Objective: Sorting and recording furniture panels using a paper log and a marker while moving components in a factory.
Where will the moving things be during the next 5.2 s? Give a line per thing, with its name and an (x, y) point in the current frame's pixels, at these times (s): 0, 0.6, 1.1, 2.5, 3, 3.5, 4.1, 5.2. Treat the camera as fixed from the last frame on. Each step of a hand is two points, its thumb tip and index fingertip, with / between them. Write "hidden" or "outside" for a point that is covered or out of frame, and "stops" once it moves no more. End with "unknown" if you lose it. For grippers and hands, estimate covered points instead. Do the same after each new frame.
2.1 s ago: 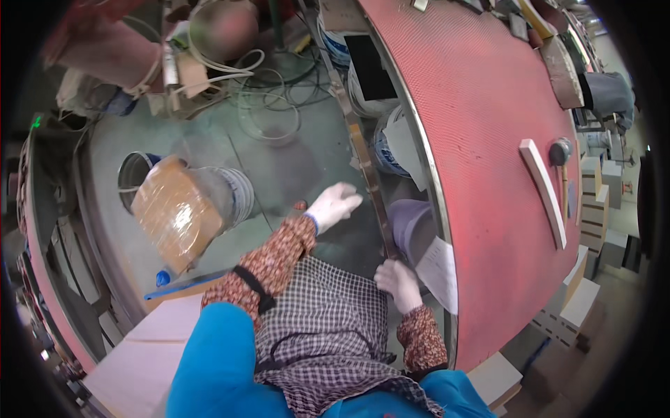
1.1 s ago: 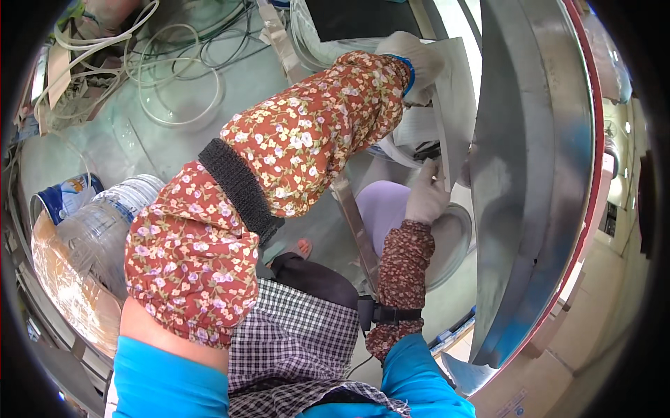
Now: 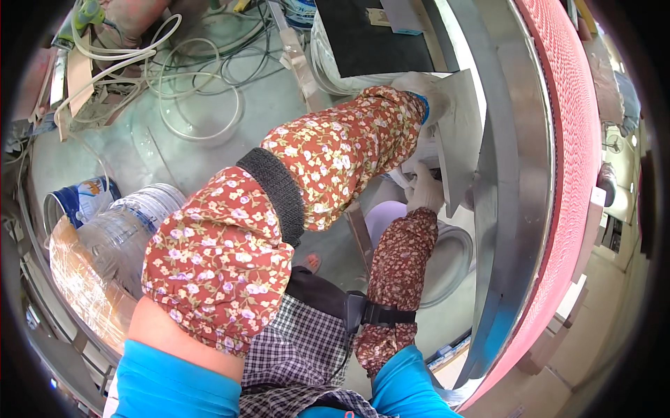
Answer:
white rectangular panel: (461, 136) (457, 146) (404, 143) (419, 149) (400, 165) (338, 268) outside (469, 391)
folded handwritten paper slip: (423, 155) (419, 165) (368, 229) (259, 299) (255, 300) (251, 329) (223, 357) (448, 378)
black marker pen: hidden hidden (371, 256) hidden hidden (356, 346) (346, 414) (457, 409)
left hand: (418, 134)/(423, 114) (410, 134)/(411, 119) (383, 115)/(371, 128) (269, 295)/(284, 283) (249, 290)/(261, 268) (237, 309)/(255, 288) (205, 349)/(194, 299) (478, 381)/(488, 344)
right hand: (417, 164)/(418, 174) (417, 168)/(415, 173) (352, 264)/(352, 259) (420, 220)/(428, 212) (413, 216)/(410, 231) (340, 344)/(333, 329) outside outside

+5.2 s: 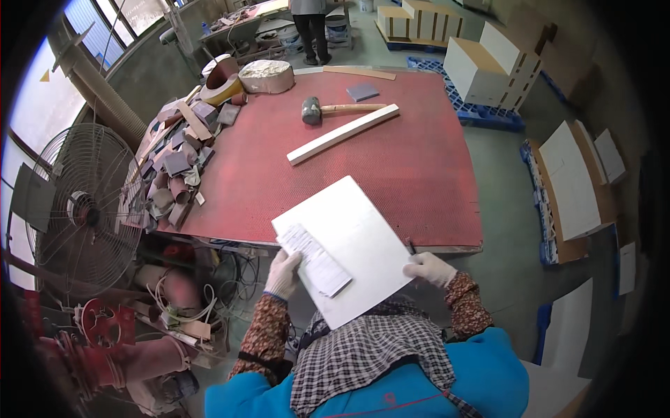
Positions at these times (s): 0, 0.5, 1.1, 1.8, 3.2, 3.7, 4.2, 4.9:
white rectangular panel: (345, 249) (395, 215) (418, 198) (392, 194) stops
folded handwritten paper slip: (315, 260) (350, 213) hidden hidden hidden hidden hidden hidden
black marker pen: (411, 249) (467, 227) (491, 205) (454, 185) (429, 176) stops
left hand: (299, 253)/(300, 243) (333, 204)/(333, 202) (372, 180)/(370, 183) (312, 224)/(311, 233) (340, 278)/(340, 273) (344, 282)/(347, 282) (343, 278)/(344, 277) (342, 287)/(339, 278)
right hand: (405, 271)/(404, 274) (448, 246)/(439, 246) (473, 227)/(465, 228) (458, 199)/(459, 202) (440, 186)/(442, 174) (451, 163)/(453, 150) (452, 179)/(450, 170) (447, 177)/(446, 169)

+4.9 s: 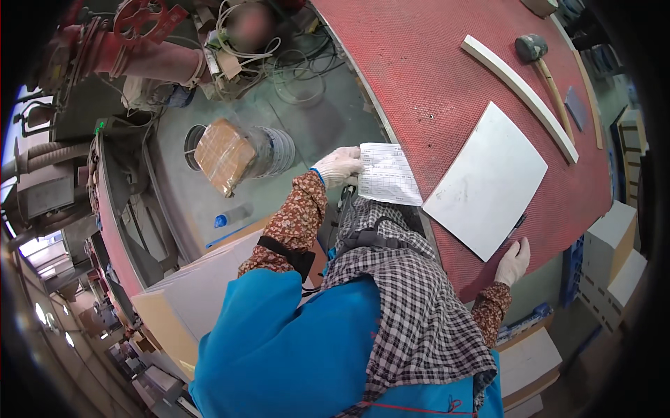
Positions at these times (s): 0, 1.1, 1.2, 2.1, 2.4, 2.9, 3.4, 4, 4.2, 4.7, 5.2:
printed paper log sheet: (388, 175) (388, 175) (387, 175) (387, 175) (387, 176) (389, 176) (385, 175) (398, 187) stops
left hand: (364, 169)/(373, 158) (368, 171)/(373, 162) (368, 172)/(373, 163) (369, 174)/(372, 165) (367, 175)/(369, 168) (366, 172)/(368, 170) (365, 171)/(365, 170) (351, 151)/(351, 147) (344, 128)/(339, 119) (464, 141)/(468, 127) (480, 250)/(482, 242)

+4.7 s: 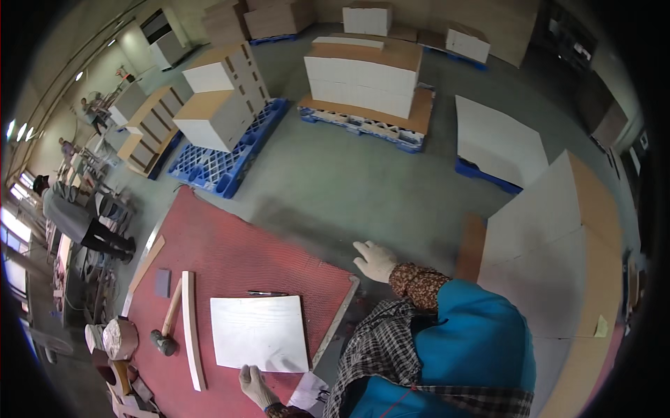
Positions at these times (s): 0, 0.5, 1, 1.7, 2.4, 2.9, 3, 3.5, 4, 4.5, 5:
left hand: (255, 369)/(246, 366) (301, 311)/(297, 309) (317, 326)/(310, 328) (320, 262)/(311, 264) (331, 174)/(324, 180) (294, 139)/(291, 146) (289, 140)/(286, 147) (276, 182)/(278, 186) (251, 145)/(253, 149) (250, 97)/(250, 100) (253, 116)/(253, 120)
right hand: (359, 260)/(360, 245) (424, 252)/(425, 241) (413, 223)/(410, 215) (441, 225)/(442, 223) (430, 176)/(434, 178) (387, 131)/(389, 134) (378, 126)/(381, 128) (335, 101)/(339, 103) (326, 88)/(329, 92) (331, 94)/(335, 98) (337, 84)/(340, 88)

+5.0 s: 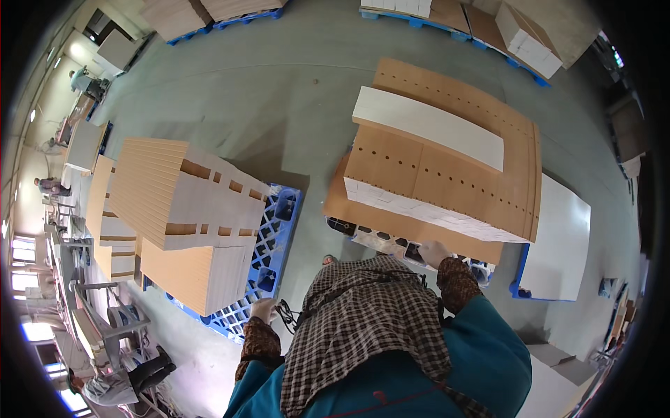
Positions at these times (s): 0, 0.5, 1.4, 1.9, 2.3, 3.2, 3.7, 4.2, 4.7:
left hand: (277, 301)/(277, 299) (277, 299)/(278, 298) (279, 298)/(280, 297) (280, 298)/(278, 304) (279, 298)/(278, 302) (286, 299)/(287, 295) (303, 331)/(299, 325) (268, 318)/(268, 315) (302, 224)/(299, 216)
right hand: (422, 250)/(423, 251) (411, 238)/(415, 239) (411, 243)/(416, 245) (410, 242)/(416, 243) (412, 244)/(415, 246) (410, 230)/(414, 231) (390, 223)/(394, 221) (398, 189)/(402, 177) (451, 127)/(447, 103)

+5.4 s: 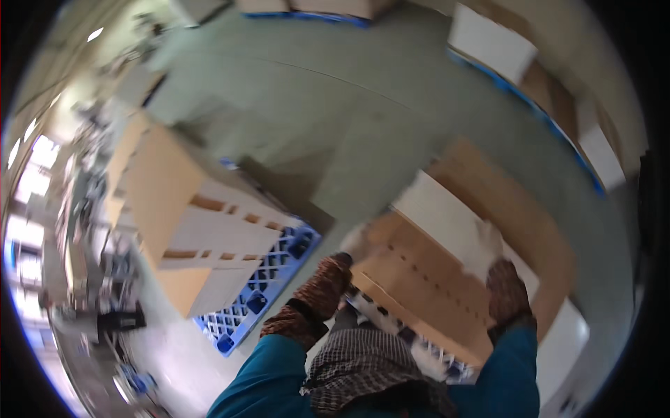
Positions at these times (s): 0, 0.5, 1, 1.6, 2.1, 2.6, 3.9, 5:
stack of narrow white panels: (461, 230) (468, 237) (488, 258) (495, 264) stops
left hand: (370, 243)/(358, 226) (418, 215)/(406, 198) (419, 180)/(420, 182) (380, 208)/(369, 198) (316, 273)/(308, 272) (390, 354)/(391, 347) outside/(471, 412) outside/(518, 416)
right hand: (460, 253)/(468, 218) (470, 278)/(484, 231) (458, 269)/(474, 227) (432, 318)/(446, 305) (373, 413)/(376, 413) outside (491, 399)/(484, 397) (513, 412)/(519, 404)

